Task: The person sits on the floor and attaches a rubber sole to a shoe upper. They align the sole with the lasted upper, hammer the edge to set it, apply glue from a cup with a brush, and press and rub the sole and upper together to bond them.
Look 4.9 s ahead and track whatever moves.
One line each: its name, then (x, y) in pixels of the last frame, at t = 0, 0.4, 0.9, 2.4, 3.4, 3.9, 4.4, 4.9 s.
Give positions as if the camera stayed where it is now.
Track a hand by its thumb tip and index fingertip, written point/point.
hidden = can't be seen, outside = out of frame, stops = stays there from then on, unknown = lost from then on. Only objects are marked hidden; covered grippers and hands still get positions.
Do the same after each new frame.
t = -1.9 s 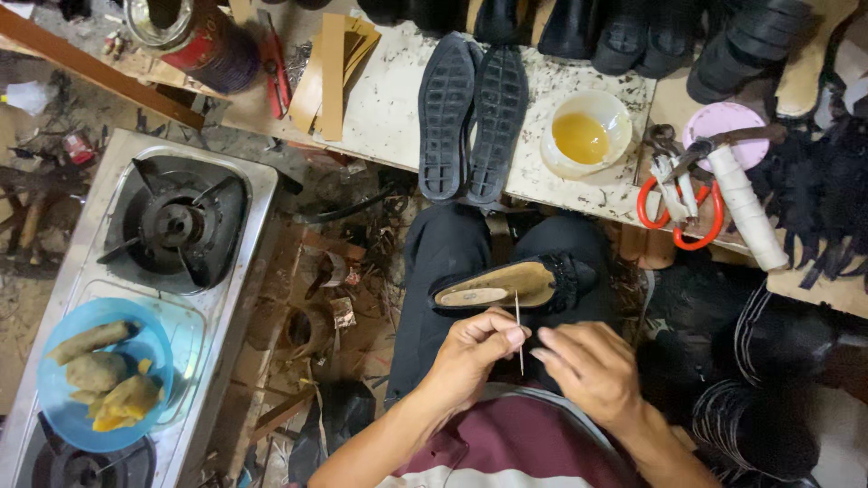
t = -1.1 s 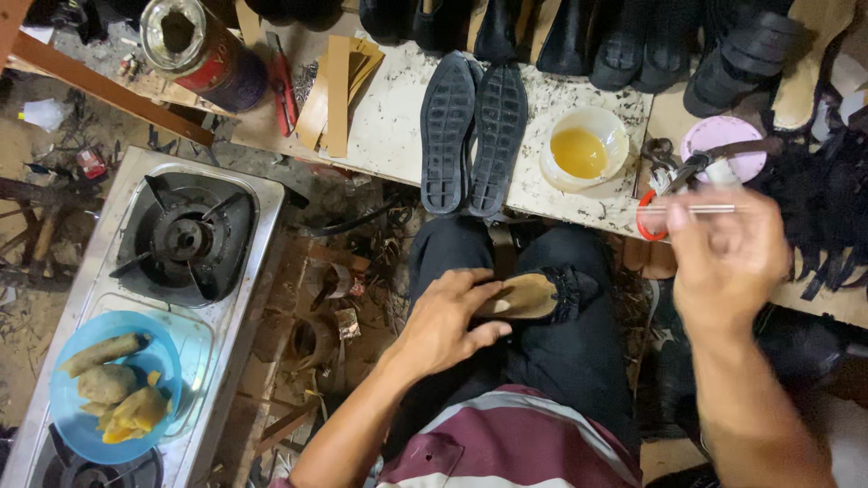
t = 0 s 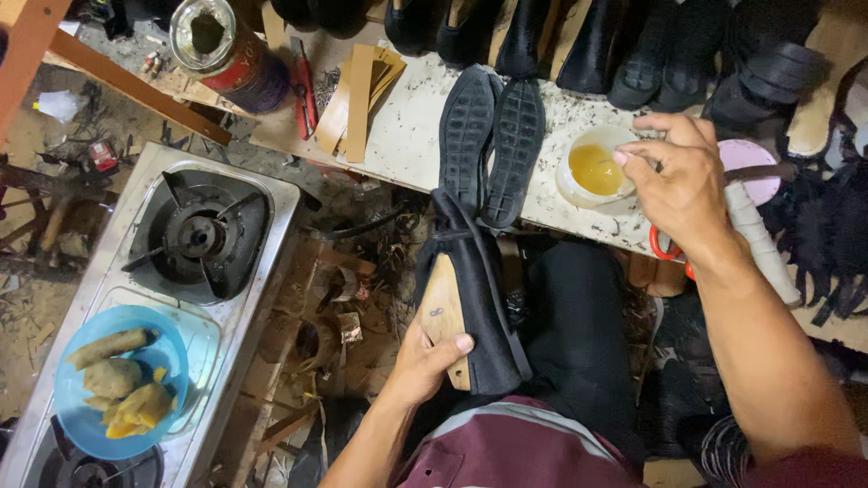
thin metal glue applicator: (635, 159) (639, 159) (626, 249) (553, 318) (628, 177) (642, 162) (592, 284) (559, 325)
black soled shoe on wooden last: (468, 298) (460, 282) (454, 265) (454, 258) (438, 271) (432, 269) (449, 265) (456, 266)
left hand: (469, 341)/(461, 282) (462, 321)/(458, 268) (456, 300)/(449, 253) (468, 293)/(450, 251) (442, 301)/(433, 262) (437, 300)/(427, 261) (450, 293)/(448, 257) (457, 292)/(450, 252)
right hand: (619, 158)/(620, 155) (649, 165)/(646, 166) (681, 236)/(677, 240) (556, 337)/(565, 322) (629, 181)/(631, 174) (662, 175)/(661, 165) (653, 295)/(634, 284) (574, 349)/(577, 327)

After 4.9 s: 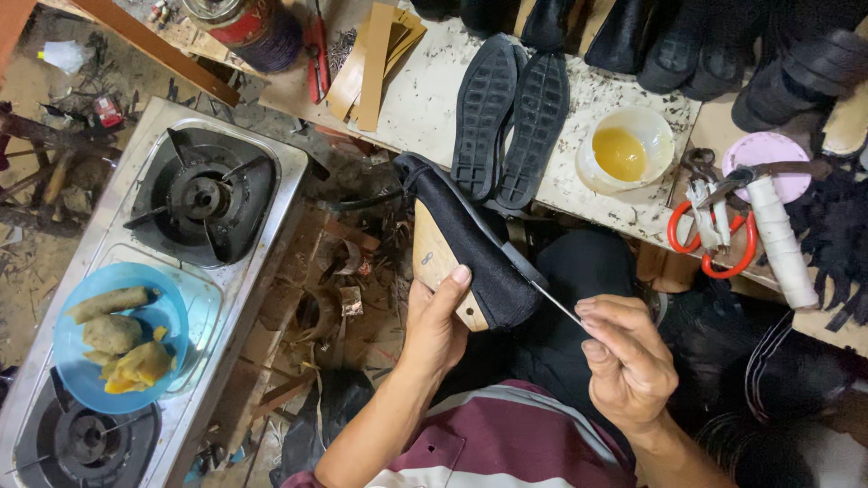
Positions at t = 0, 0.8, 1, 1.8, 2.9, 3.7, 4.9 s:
thin metal glue applicator: (567, 313) (568, 317) (559, 313) (553, 310) (616, 269) hidden (642, 158)
black soled shoe on wooden last: (464, 247) (465, 246) (468, 247) (464, 245) (485, 251) (501, 296) (490, 294)
left hand: (464, 273)/(459, 232) (463, 270)/(463, 234) (466, 274)/(465, 235) (473, 282)/(461, 236) (497, 303)/(470, 244) (435, 247)/(455, 216) (484, 286)/(447, 240)
right hand: (581, 338)/(585, 316) (582, 347)/(588, 327) (569, 336)/(574, 319) (563, 333)/(566, 319) (582, 326)/(593, 287) (517, 380)/(552, 327) (641, 155)/(644, 151)

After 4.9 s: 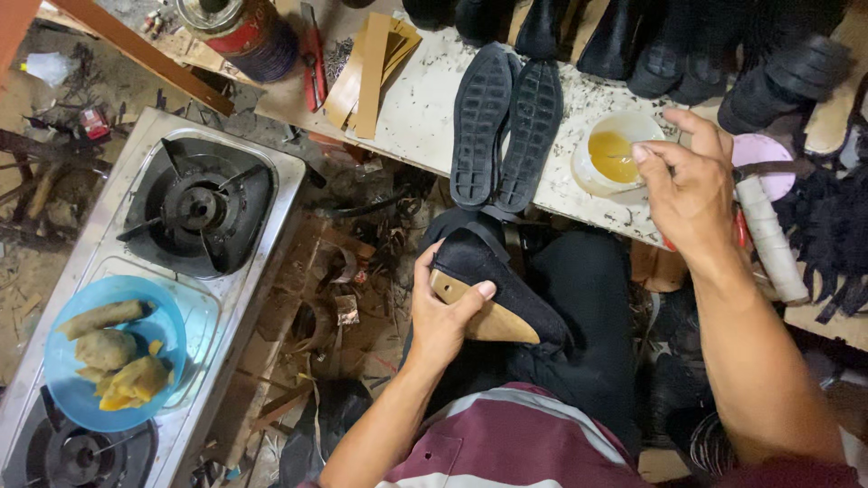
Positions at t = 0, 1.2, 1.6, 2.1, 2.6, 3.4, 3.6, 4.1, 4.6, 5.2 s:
thin metal glue applicator: (640, 159) (560, 276) (544, 277) (539, 289) (547, 287) (541, 280) (543, 298) (576, 291) (635, 162) (649, 215)
black soled shoe on wooden last: (496, 296) (519, 306) (519, 307) (513, 310) (513, 312) (518, 313) (511, 312) (516, 319) (504, 315) (509, 311)
left hand: (490, 288)/(451, 244) (503, 292)/(473, 238) (508, 297)/(478, 239) (504, 298)/(472, 242) (506, 300)/(476, 243) (510, 300)/(479, 243) (503, 298)/(474, 242) (497, 298)/(473, 245) (486, 299)/(462, 246) (487, 290)/(464, 239)
right hand: (639, 155)/(641, 152) (583, 292)/(582, 274) (552, 305)/(560, 281) (542, 315)/(550, 298) (554, 319)/(563, 298) (548, 312)/(555, 294) (548, 329)/(555, 309) (607, 310)/(602, 296) (634, 162)/(638, 159) (693, 209)/(682, 202)

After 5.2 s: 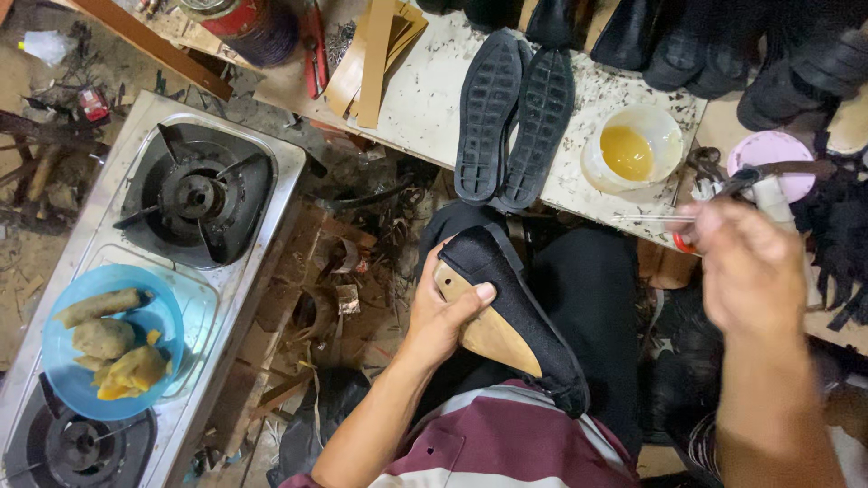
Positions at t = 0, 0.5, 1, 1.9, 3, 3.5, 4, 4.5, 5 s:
thin metal glue applicator: (659, 218) (553, 301) (542, 302) (547, 317) (545, 312) (546, 293) (545, 312) (541, 320) (540, 313)
black soled shoe on wooden last: (510, 313) (517, 320) (513, 317) (512, 319) (513, 320) (521, 327) (510, 320) stops
left hand: (488, 292)/(466, 237) (499, 296)/(477, 241) (500, 299)/(477, 243) (500, 301)/(478, 246) (501, 299)/(480, 245) (517, 312)/(488, 248) (504, 302)/(480, 245) (501, 301)/(474, 243) (494, 300)/(471, 244)
right hand: (705, 214)/(694, 206) (560, 333)/(569, 309) (548, 334)/(552, 316) (558, 347)/(559, 330) (551, 351)/(553, 329) (548, 324)/(554, 307) (551, 354)/(552, 329) (552, 360)/(546, 331) (550, 345)/(550, 327)

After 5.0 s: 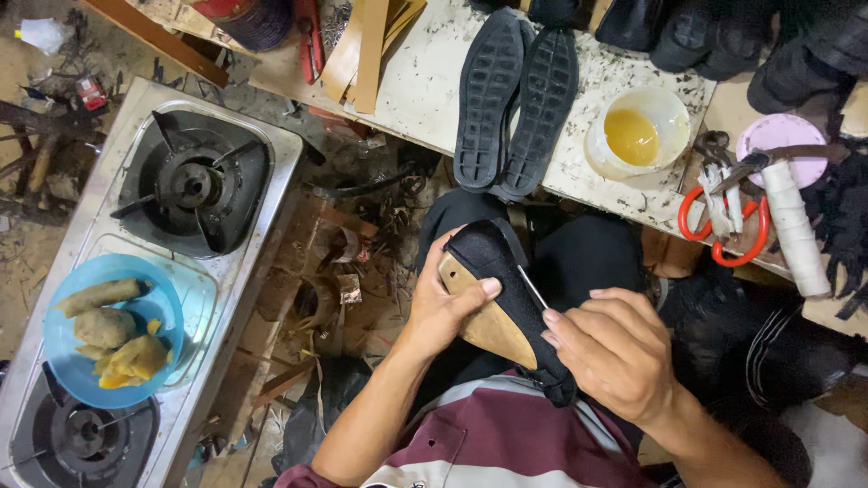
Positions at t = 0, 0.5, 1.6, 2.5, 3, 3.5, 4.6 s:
thin metal glue applicator: (540, 300) (596, 242) hidden (560, 147) stops
black soled shoe on wooden last: (505, 306) (465, 294) (525, 300) outside outside outside outside
black lasted upper with tan strip underneath: hidden hidden hidden outside outside outside (529, 215)
left hand: (494, 287)/(470, 230) (433, 269)/(413, 229) (480, 325)/(437, 233) outside outside outside (504, 310)/(461, 243)
right hand: (549, 332)/(549, 314) (600, 274)/(593, 254) (619, 320)/(624, 259) (557, 284)/(556, 270) (555, 271)/(555, 254) (546, 265)/(546, 251) (611, 227)/(600, 163)

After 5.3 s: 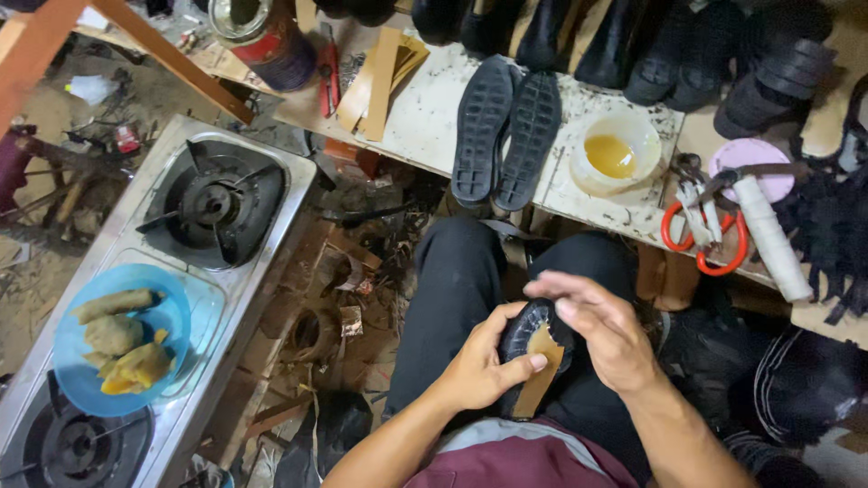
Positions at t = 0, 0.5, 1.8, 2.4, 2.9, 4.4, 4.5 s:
black lasted upper with tan strip underneath: (534, 359) (533, 357) (455, 328) (512, 341) (509, 360) (491, 350) (493, 353)
black rubber sole: (530, 140) (530, 140) (531, 138) (602, 359) (545, 372) (507, 404) (505, 404)
left hand: (542, 362)/(536, 311) (519, 322)/(521, 323) (420, 295)/(435, 262) (470, 299)/(474, 264) (480, 298)/(513, 284) (458, 361)/(467, 323) (455, 363)/(462, 327)
right hand: (565, 308)/(544, 280) (548, 317)/(526, 298) (445, 115)/(453, 77) (606, 364)/(589, 328) (561, 376)/(553, 365) (511, 409)/(513, 396) (509, 411)/(512, 394)

